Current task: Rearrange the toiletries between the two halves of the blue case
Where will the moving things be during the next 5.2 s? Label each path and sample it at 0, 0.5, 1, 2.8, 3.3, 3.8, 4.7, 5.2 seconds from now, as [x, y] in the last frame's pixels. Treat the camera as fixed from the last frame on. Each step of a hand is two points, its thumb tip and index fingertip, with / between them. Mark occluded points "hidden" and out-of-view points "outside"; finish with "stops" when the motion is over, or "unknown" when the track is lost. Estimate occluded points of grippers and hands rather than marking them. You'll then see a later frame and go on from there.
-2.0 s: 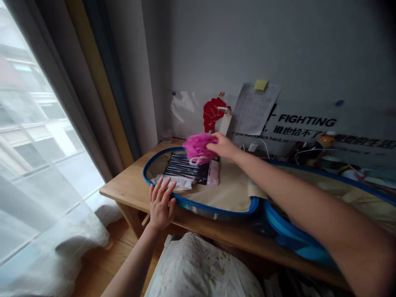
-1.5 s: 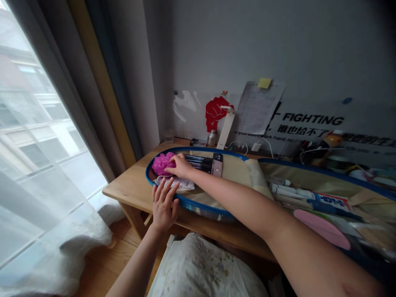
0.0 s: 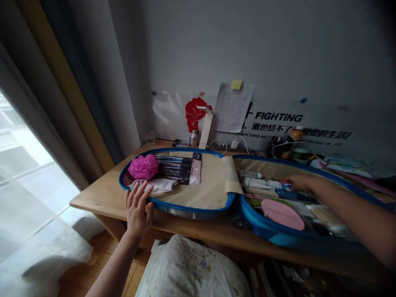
red, white and blue toothpaste tube: [285, 186] [287, 182] [231, 151] [171, 181] stops
small white tube: [256, 183] [256, 183] [256, 183] [256, 183] [256, 183] [256, 183] [258, 174] [176, 167]
right hand: [277, 173]/[278, 173] [285, 177]/[294, 183] [235, 153]/[234, 150] unknown

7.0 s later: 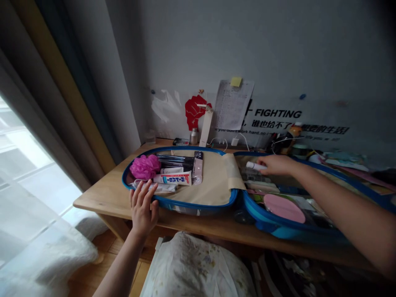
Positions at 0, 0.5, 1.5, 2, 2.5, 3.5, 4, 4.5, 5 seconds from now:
slim white tube: [257, 167] [187, 158] [172, 166] stops
small gray tube with white cap: [253, 171] [253, 171] [253, 171] [251, 171] [214, 148] [181, 152] [172, 160] stops
beige tube: hidden hidden [259, 185] [259, 185] [259, 185] [259, 185] [259, 185] [257, 185] [235, 156]
right hand: [260, 172]/[259, 168] [186, 160]/[188, 158] [231, 144]/[232, 149] [253, 174]/[250, 171] [216, 151]/[215, 149] [180, 151]/[182, 150] [258, 179]/[257, 175] [264, 193]/[259, 189] [234, 156]/[231, 158]

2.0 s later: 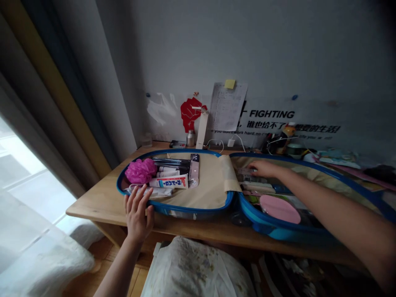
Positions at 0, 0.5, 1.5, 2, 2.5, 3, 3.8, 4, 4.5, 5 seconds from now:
small gray tube with white cap: [247, 172] [210, 150] [177, 155] [168, 163] stops
beige tube: [255, 186] [255, 186] [255, 186] [255, 186] [253, 186] [230, 158] [155, 185] [158, 186] stops
right hand: [249, 175]/[247, 172] [212, 153]/[211, 151] [176, 154]/[178, 152] [254, 180]/[253, 176] [260, 193]/[256, 190] [229, 158]/[227, 159] [159, 190]/[157, 181] [180, 170]/[178, 166] [277, 205]/[266, 198] [278, 227]/[260, 196]

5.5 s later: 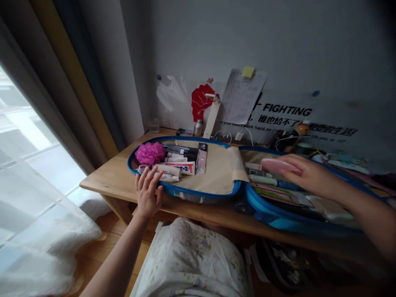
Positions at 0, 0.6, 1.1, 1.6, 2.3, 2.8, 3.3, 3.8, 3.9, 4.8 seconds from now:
pink oval case: [281, 167] [190, 178] [187, 181] [192, 178] stops
lime green toothbrush: [272, 195] [272, 195] [272, 195] [272, 195] [272, 195] [273, 195] [273, 193] [261, 160] [241, 159] [190, 176]
right hand: [279, 169]/[270, 163] [189, 187]/[185, 182] [181, 186]/[180, 188] [199, 159]/[195, 158] [281, 199]/[274, 191] [280, 199]/[276, 196] [277, 199]/[281, 197] [261, 167]/[256, 162] [241, 166]/[237, 160] [202, 175]/[190, 177]

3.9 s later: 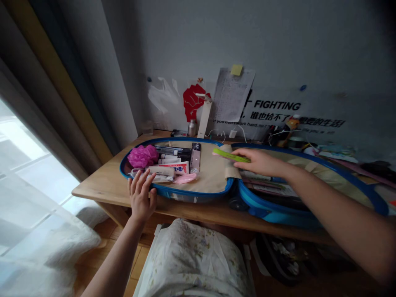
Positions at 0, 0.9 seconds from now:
lime green toothbrush: [232, 156] [184, 177]
right hand: [233, 163]/[229, 158] [196, 175]/[185, 177]

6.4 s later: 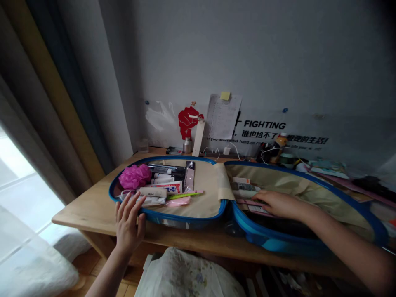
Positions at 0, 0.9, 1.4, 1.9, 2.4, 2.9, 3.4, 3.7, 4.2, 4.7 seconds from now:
pink packaged toothbrush: [254, 203] [188, 191] [179, 199] [184, 193] stops
lime green comb: hidden hidden hidden hidden [265, 210] [255, 181] [184, 194] [177, 198] [176, 198] [180, 197]
right hand: [260, 204]/[251, 203] [195, 191]/[189, 190] [183, 198]/[177, 199] [223, 173]/[219, 175] [264, 216]/[264, 215] [256, 181]/[255, 184] [190, 195]/[184, 193] [183, 198]/[178, 198] [182, 198]/[176, 201] [236, 154]/[229, 155]

